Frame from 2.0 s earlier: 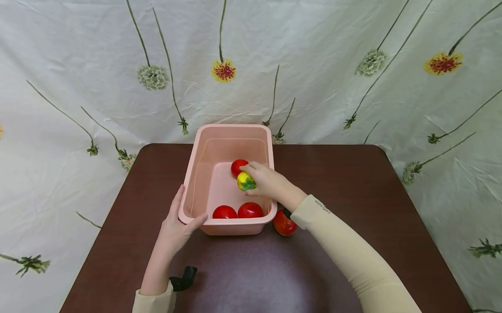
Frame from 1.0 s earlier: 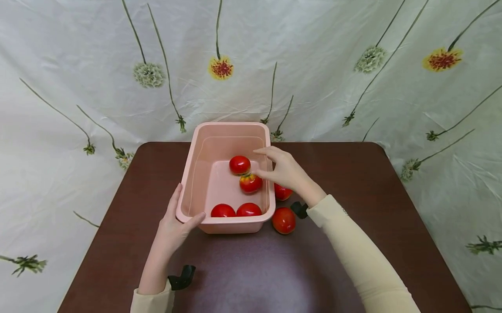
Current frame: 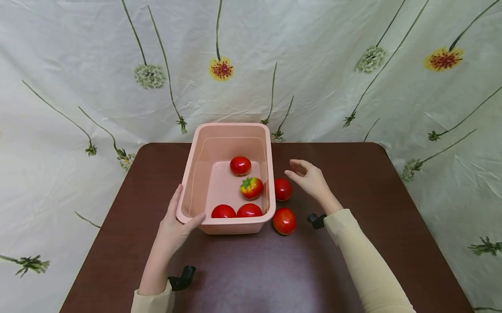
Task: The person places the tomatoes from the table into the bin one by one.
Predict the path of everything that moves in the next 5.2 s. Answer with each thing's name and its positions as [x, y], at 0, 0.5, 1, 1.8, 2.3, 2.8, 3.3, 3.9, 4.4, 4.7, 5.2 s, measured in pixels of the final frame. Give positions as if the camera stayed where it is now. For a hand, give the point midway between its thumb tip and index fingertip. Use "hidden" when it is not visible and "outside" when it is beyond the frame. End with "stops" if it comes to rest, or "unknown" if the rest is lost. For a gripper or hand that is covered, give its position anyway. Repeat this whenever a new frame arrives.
red and yellow tomato with green stem: [282, 190] [282, 190] [282, 186] [281, 187] [281, 188] [282, 188] [289, 179] [293, 164] [291, 157] [285, 153] [270, 154]
right hand: [278, 167] [272, 179] [270, 185] [270, 187] [269, 189] [271, 188] [277, 177] [283, 163] [280, 156] [275, 153] [258, 154]

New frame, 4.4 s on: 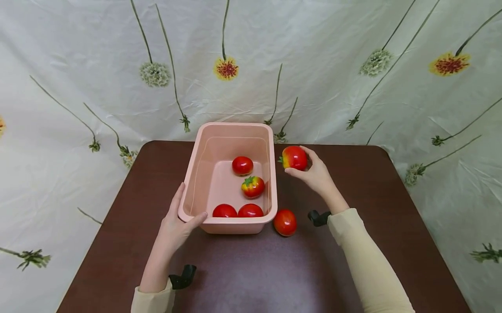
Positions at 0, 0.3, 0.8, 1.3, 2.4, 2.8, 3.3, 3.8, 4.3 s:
red and yellow tomato with green stem: [294, 158] [288, 154] [273, 155] [253, 167] [239, 198] [222, 165] stops
right hand: [283, 157] [278, 154] [261, 154] [241, 166] [229, 189] [230, 187] [245, 173] [266, 166] [279, 179]

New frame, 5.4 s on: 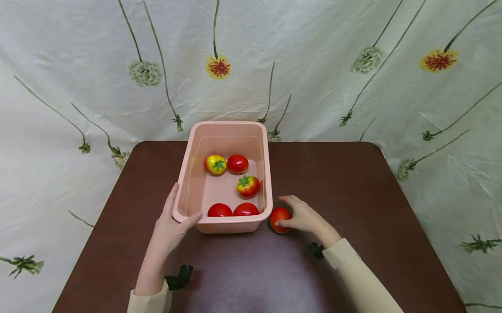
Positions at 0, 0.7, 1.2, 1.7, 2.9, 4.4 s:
red and yellow tomato with green stem: [280, 220] [280, 219] [279, 220] [279, 219] [286, 198] [262, 163]
right hand: [267, 209] [266, 216] [265, 218] [265, 218] [272, 197] [249, 161]

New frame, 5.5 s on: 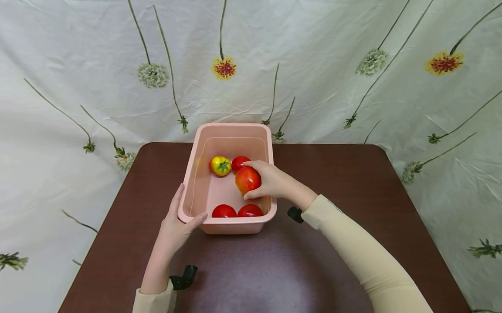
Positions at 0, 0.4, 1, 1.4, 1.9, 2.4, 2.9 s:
red and yellow tomato with green stem: [248, 180] [244, 183] [240, 193] [232, 189] stops
right hand: [233, 180] [229, 185] [228, 186] [230, 177] [240, 164] [253, 160] [261, 161]

